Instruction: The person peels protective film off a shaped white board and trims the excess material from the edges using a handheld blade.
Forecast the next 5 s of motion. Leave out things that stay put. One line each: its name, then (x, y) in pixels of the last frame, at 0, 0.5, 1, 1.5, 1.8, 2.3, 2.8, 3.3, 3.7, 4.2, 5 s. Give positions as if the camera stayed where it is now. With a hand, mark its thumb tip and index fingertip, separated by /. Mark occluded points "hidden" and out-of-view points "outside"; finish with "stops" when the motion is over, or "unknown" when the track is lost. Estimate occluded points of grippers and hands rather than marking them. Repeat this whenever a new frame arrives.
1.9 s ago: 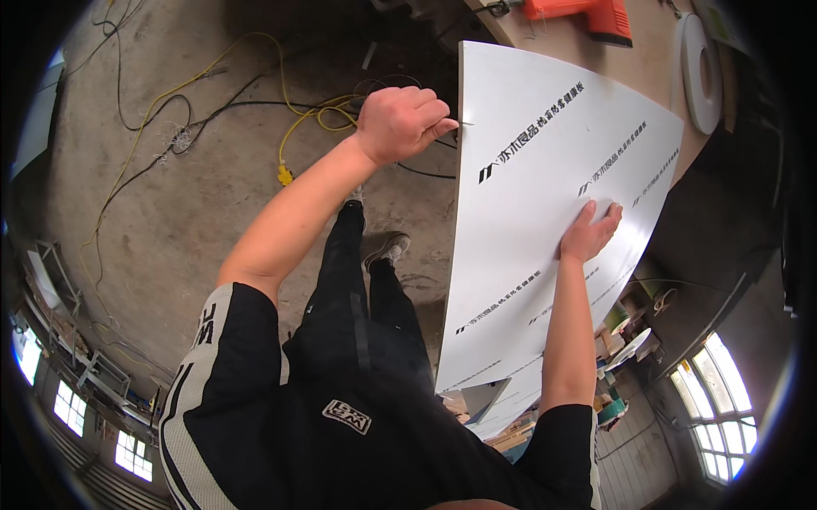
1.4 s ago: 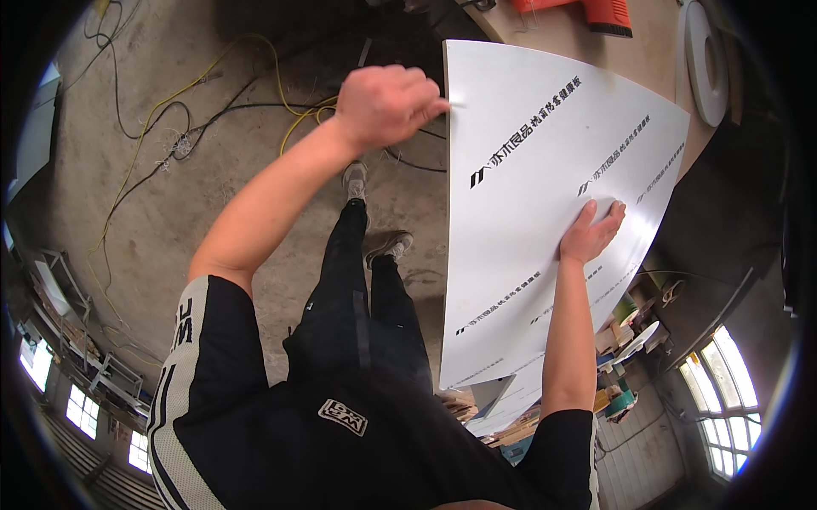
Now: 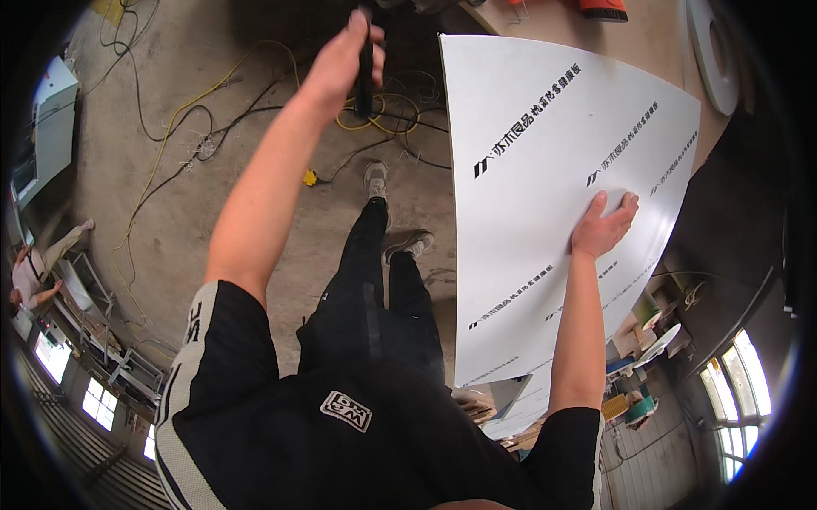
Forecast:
black utility knife: (365, 66) (413, 72) (433, 60) (433, 57) (433, 54) (406, 20) (378, 28) (447, 77) (449, 64) (448, 58) (429, 28)
left hand: (358, 17)/(381, 39) (413, 86)/(408, 62) (433, 72)/(430, 49) (433, 69)/(430, 46) (434, 67)/(429, 45) (417, 32)/(406, 25) (395, 15)/(394, 35) (441, 75)/(431, 73) (447, 66)/(432, 64) (443, 59)/(428, 58) (457, 44)/(453, 35)

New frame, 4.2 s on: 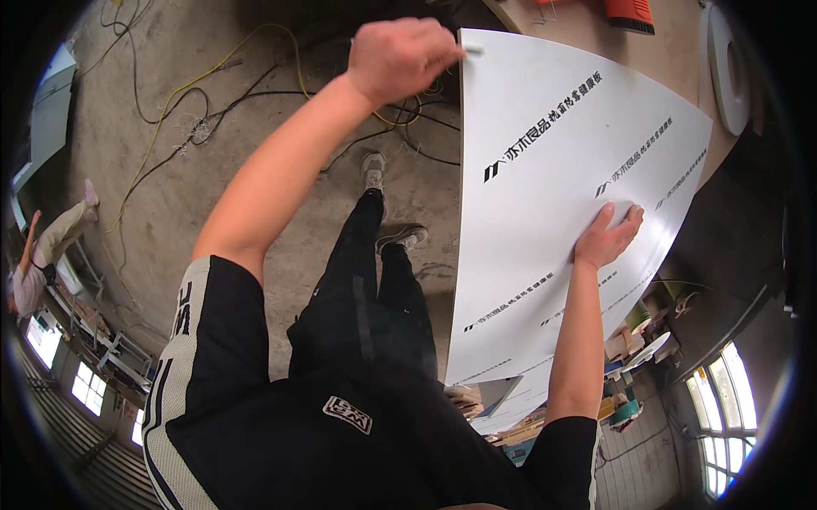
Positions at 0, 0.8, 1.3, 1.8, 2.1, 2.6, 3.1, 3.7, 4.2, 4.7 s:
black utility knife: (465, 51) (447, 18) (458, 26) (474, 108) (460, 107) (468, 117) (468, 205) (463, 278) (460, 300) (458, 318)
left hand: (459, 52)/(443, 49) (476, 38)/(471, 27) (450, 31)/(459, 22) (452, 108)/(470, 108) (449, 120)/(460, 113) (450, 122)/(466, 121) (444, 64)/(455, 55) (444, 278)/(462, 278) (451, 151)/(464, 147) (442, 319)/(456, 319)

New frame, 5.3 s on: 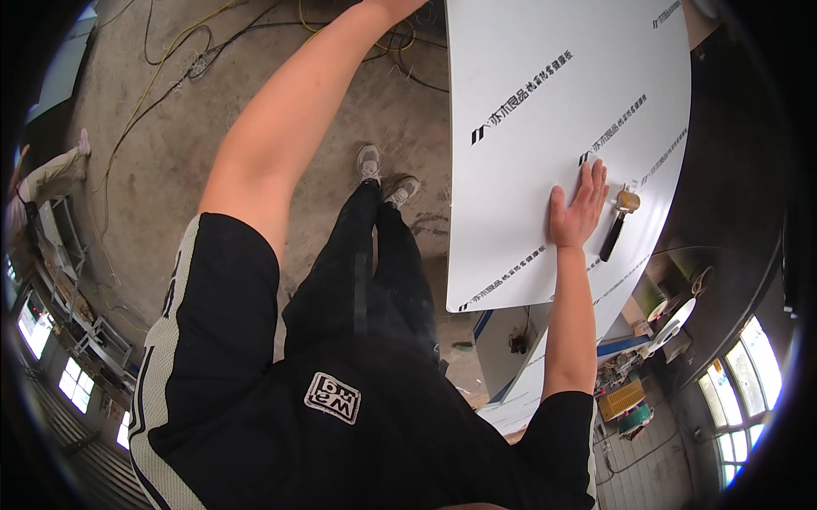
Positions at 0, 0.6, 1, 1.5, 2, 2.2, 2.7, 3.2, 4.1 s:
black utility knife: hidden hidden hidden hidden (462, 172) (453, 257) (436, 215) (453, 286) (445, 296)
left hand: outside (438, 175)/(459, 171) (448, 53)/(459, 50) (434, 267)/(453, 266) (453, 175)/(459, 172) (440, 260)/(452, 258) (431, 215)/(438, 211) (442, 285)/(454, 284) (440, 297)/(446, 297)
right hand: (556, 185)/(586, 162) (557, 183)/(586, 161) (558, 180)/(587, 160) (559, 179)/(587, 157) (551, 248)/(573, 226) stops

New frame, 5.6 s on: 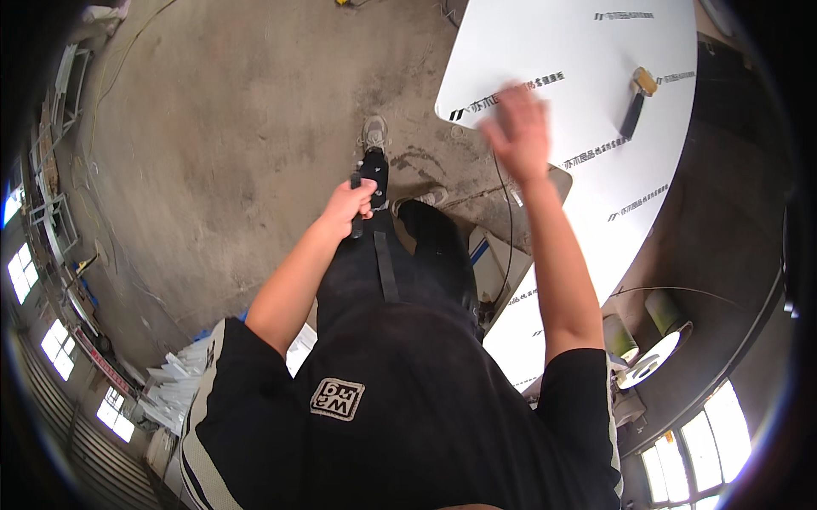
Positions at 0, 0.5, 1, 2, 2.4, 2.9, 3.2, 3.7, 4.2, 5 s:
black utility knife: (356, 204) (429, 85) outside outside outside outside (400, 52) (413, 14) (395, 66) (343, 166)
left hand: (374, 182)/(370, 189) (449, 87)/(439, 92) outside outside outside outside/(485, 0) (442, 78)/(459, 75) (457, 31)/(473, 35) (443, 77)/(457, 78) (368, 156)/(364, 158)
right hand: (479, 121)/(498, 90) (494, 140)/(472, 148) (497, 159)/(477, 176) (490, 165)/(472, 183) (489, 164)/(472, 182) (493, 154)/(474, 179) (494, 148)/(476, 171) (496, 141)/(476, 156) (498, 137)/(476, 153) (439, 122)/(427, 133)

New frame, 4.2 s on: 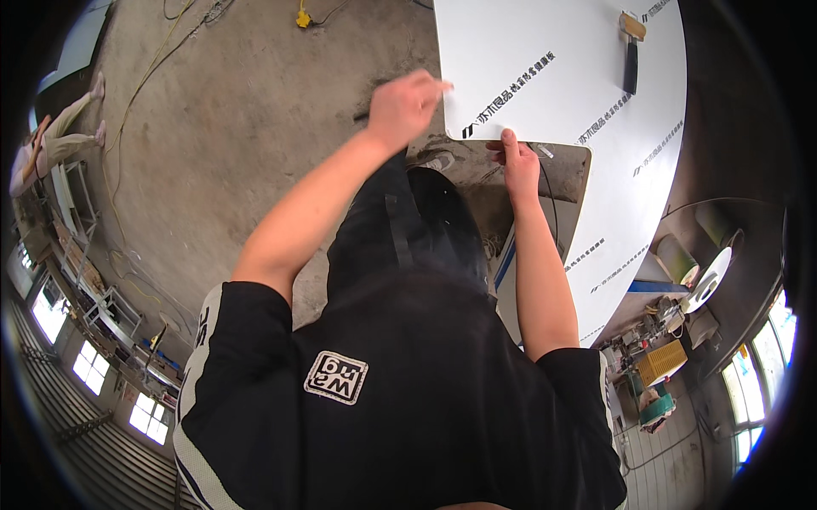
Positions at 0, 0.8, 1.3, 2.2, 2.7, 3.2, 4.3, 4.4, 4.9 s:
black utility knife: (388, 105) (378, 201) (360, 178) (348, 164) (371, 166) (452, 160) (431, 154) (438, 160) (500, 239)
left hand: (436, 98)/(449, 94) (397, 185)/(394, 187) (380, 167)/(373, 161) (366, 174)/(359, 168) (394, 175)/(387, 166) (458, 184)/(451, 175) (435, 175)/(432, 165) (444, 181)/(439, 171) (490, 256)/(488, 243)
right hand: (506, 130)/(491, 147) (448, 136)/(441, 147) (453, 133)/(441, 144) (581, 162)/(608, 165) (548, 172)/(564, 165) (484, 230)/(476, 228) (580, 160)/(557, 149) (574, 192)/(557, 179) (525, 331)/(521, 321)

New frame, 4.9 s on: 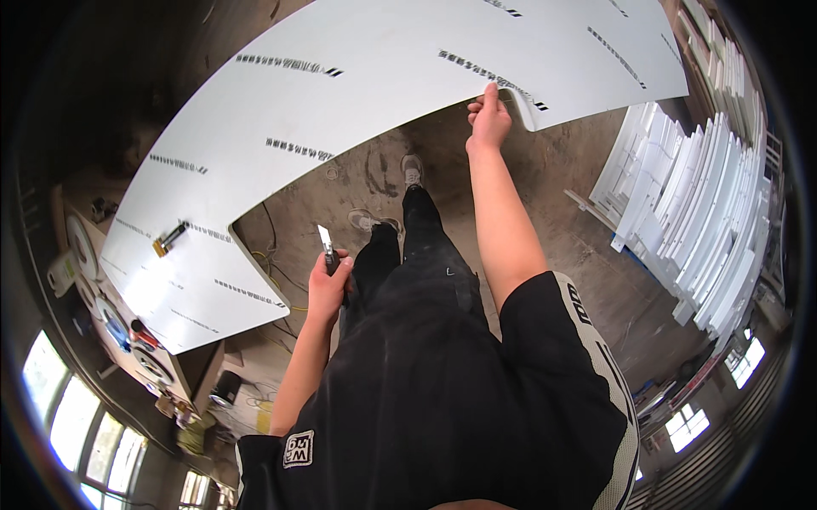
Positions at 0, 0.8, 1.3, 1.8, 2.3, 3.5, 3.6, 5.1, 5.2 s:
black utility knife: (331, 259) (273, 254) (238, 317) (236, 327) (201, 354) hidden hidden hidden hidden
hand roller with black handle: (170, 237) (170, 237) (167, 239) (216, 338) (192, 358) hidden hidden hidden hidden
large shaped white board: (223, 178) (223, 178) (223, 178) (223, 178) (223, 178) (223, 178) (223, 178) (209, 170) (206, 173)
left hand: (349, 259)/(347, 255) (286, 254)/(288, 253) (239, 312)/(246, 310) (228, 324)/(232, 320) (192, 349)/(196, 347) (209, 322)/(196, 325) (222, 318)/(205, 320) (247, 337)/(257, 328) (244, 343)/(253, 335)
right hand: (495, 85)/(480, 97) (410, 151)/(410, 152) (188, 218)/(175, 200) (251, 333)/(239, 317) (258, 264)/(257, 252) (348, 317)/(353, 306) (358, 313)/(363, 302) (406, 149)/(387, 117) (407, 143)/(387, 112)

